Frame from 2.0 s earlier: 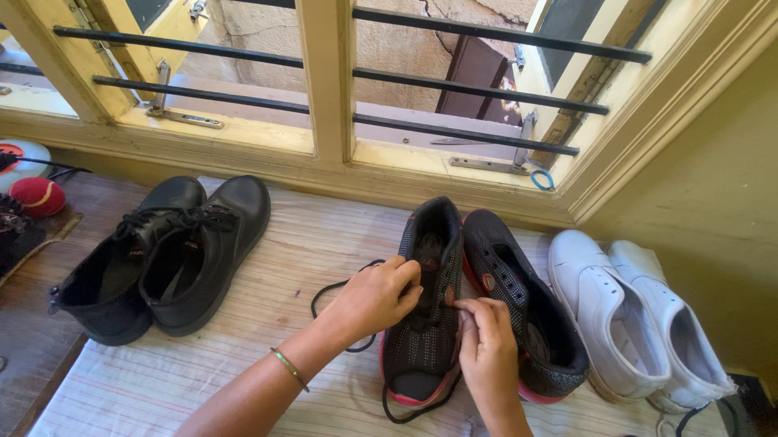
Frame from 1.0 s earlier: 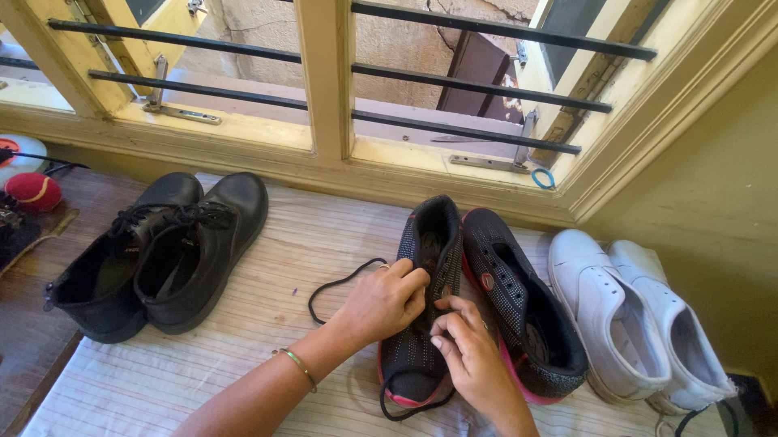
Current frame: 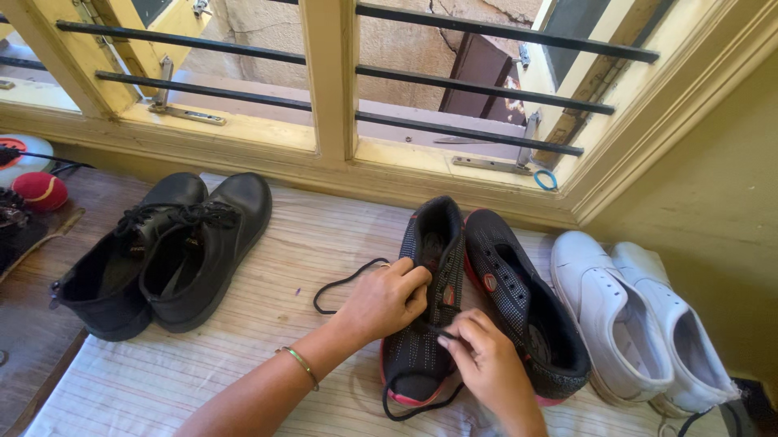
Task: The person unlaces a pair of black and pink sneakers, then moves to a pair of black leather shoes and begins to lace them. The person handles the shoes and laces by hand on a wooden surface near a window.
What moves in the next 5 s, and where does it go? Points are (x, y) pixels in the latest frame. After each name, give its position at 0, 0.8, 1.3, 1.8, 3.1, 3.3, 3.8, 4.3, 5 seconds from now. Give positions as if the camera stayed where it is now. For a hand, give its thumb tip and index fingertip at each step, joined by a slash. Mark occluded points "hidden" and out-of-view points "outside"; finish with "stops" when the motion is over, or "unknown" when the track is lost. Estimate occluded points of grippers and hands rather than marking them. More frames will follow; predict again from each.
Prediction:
black shoelace: (438, 331) (438, 342) (436, 350) (437, 330) (403, 296) (415, 314) (423, 316) (420, 311) (428, 314)
left hand: (423, 288)/(423, 281) (424, 287)/(423, 281) (423, 287)/(421, 281) (423, 288)/(423, 282) (386, 247)/(384, 209) (415, 289)/(420, 242) (412, 308)/(434, 245) (413, 288)/(412, 230) (415, 287)/(412, 233)
right hand: (447, 341)/(451, 337) (436, 364)/(440, 357) (434, 372)/(443, 367) (448, 340)/(448, 328) (439, 331)/(441, 312) (436, 331)/(438, 306) (425, 320)/(424, 301) (422, 319)/(425, 300) (429, 315)/(431, 312)

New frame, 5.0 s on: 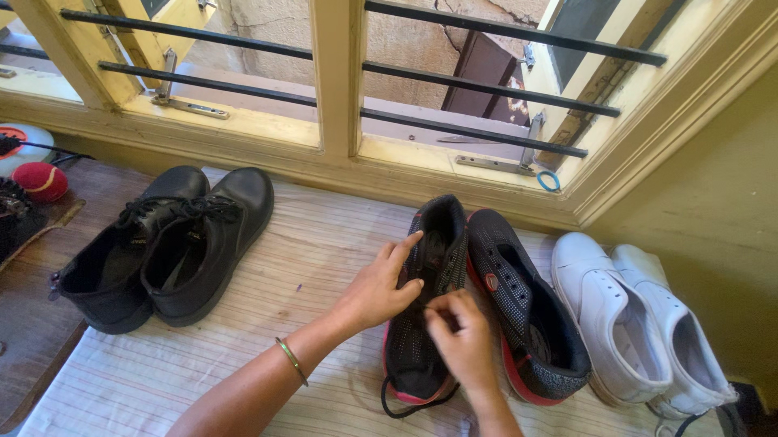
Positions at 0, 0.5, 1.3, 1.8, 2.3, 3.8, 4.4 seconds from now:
black shoelace: (430, 312) (439, 313) (446, 320) (465, 328) (447, 319) (468, 338) (465, 346)
right hand: (431, 314)/(433, 310) (442, 320)/(439, 314) (448, 326)/(453, 299) (490, 322)/(484, 324) (435, 327)/(446, 311) (483, 324)/(482, 326) (503, 358)/(488, 324)

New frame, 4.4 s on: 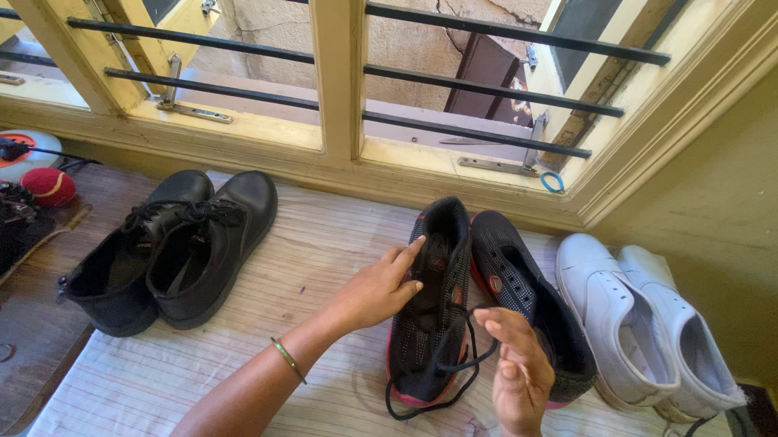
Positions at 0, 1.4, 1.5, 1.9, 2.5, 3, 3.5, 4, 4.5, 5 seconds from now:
black shoelace: (468, 350) (457, 332) (457, 331) (468, 337) (512, 315) (518, 329) (464, 319) (466, 316) (470, 313) (457, 324)
left hand: (418, 286)/(419, 236) (422, 287)/(419, 236) (422, 288)/(420, 237) (423, 287)/(419, 236) (417, 301)/(415, 245) (393, 311)/(390, 295) (421, 363)/(426, 344) (426, 330)/(454, 289) (439, 337)/(464, 312) (450, 337)/(446, 321)
right hand: (506, 362)/(491, 328) (453, 323)/(463, 321) (453, 324)/(462, 324) (475, 333)/(473, 312) (656, 378)/(649, 351) (749, 420)/(697, 377) (466, 345)/(464, 340) (472, 330)/(473, 323) (472, 324)/(482, 305) (461, 343)/(458, 322)

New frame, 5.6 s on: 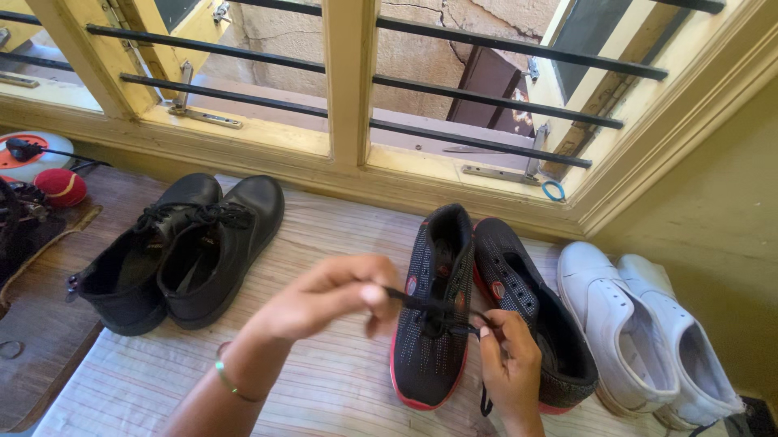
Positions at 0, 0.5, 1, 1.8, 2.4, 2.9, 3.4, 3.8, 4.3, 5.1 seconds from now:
black shoelace: (438, 312) (385, 278) (421, 315) (416, 319) (390, 283) (400, 294) (438, 324) (469, 326) (476, 323) (462, 328)
left hand: (380, 292)/(381, 313) (194, 189)/(194, 125) (373, 252)/(354, 218) (399, 325)/(390, 318) (320, 242)/(321, 270) (394, 241)/(381, 206) (431, 294)/(447, 257) (421, 289)/(441, 254) (417, 291)/(440, 262) (412, 290)/(438, 265)
right hand: (486, 331)/(481, 318) (443, 342)/(449, 330) (461, 328)/(462, 311) (454, 334)/(434, 298) (449, 339)/(429, 296) (457, 334)/(434, 296) (445, 340)/(449, 340) (517, 344)/(511, 356) (527, 342)/(508, 340) (495, 331)/(480, 342)

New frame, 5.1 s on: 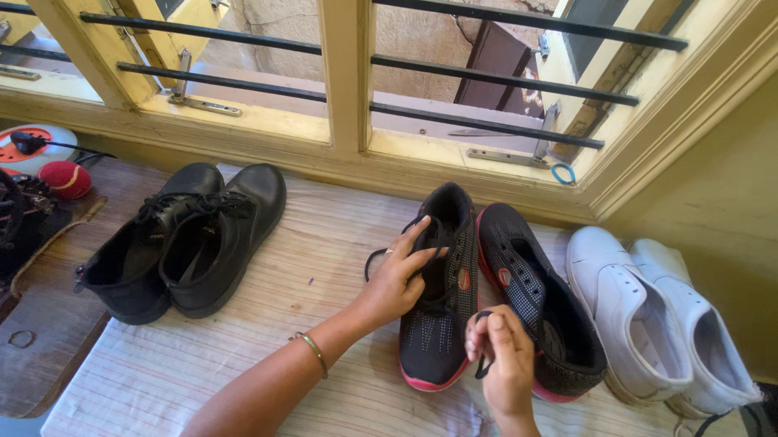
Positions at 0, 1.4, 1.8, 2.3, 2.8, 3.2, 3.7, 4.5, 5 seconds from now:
black shoelace: (466, 316) (420, 297) (414, 307) (423, 317) (448, 304) (448, 303) (461, 312) (530, 334) (559, 324)
left hand: (414, 278)/(441, 252) (356, 201)/(343, 169) (367, 256)/(347, 236) (394, 266)/(386, 254) (440, 314)/(445, 302) (437, 315)/(445, 301) (437, 323)/(442, 306) stops
right hand: (499, 319)/(485, 331) (506, 327)/(487, 303) (514, 334)/(488, 345) (472, 312)/(473, 295) (461, 316)/(459, 297) (459, 316)/(454, 297) (478, 311)/(475, 302) (699, 399)/(627, 377) (761, 396)/(750, 364)

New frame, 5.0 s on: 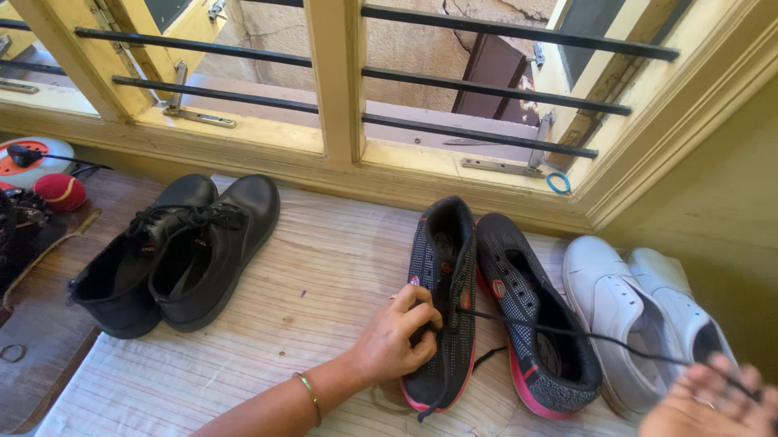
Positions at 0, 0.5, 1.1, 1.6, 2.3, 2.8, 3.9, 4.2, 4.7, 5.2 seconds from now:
black shoelace: (559, 331) (561, 326) (559, 321) (542, 326) (529, 323) (528, 321) (514, 326) (514, 325) (502, 324) (503, 323)
left hand: (429, 334)/(435, 322) (435, 337)/(431, 326) (434, 344)/(451, 324) (436, 345)/(437, 283) (437, 351)/(448, 332) (419, 330)/(427, 319) (429, 332)/(435, 322) (427, 331)/(436, 321) (433, 331)/(441, 325) (432, 333)/(439, 327)
right hand: (765, 405)/(754, 372) (663, 348)/(653, 354) (768, 415)/(756, 393) (521, 337)/(523, 325) (453, 343)/(455, 339) (458, 349)/(461, 321) (467, 348)/(453, 326) (460, 345)/(454, 332) (489, 353)/(463, 338) (458, 340)/(469, 323)

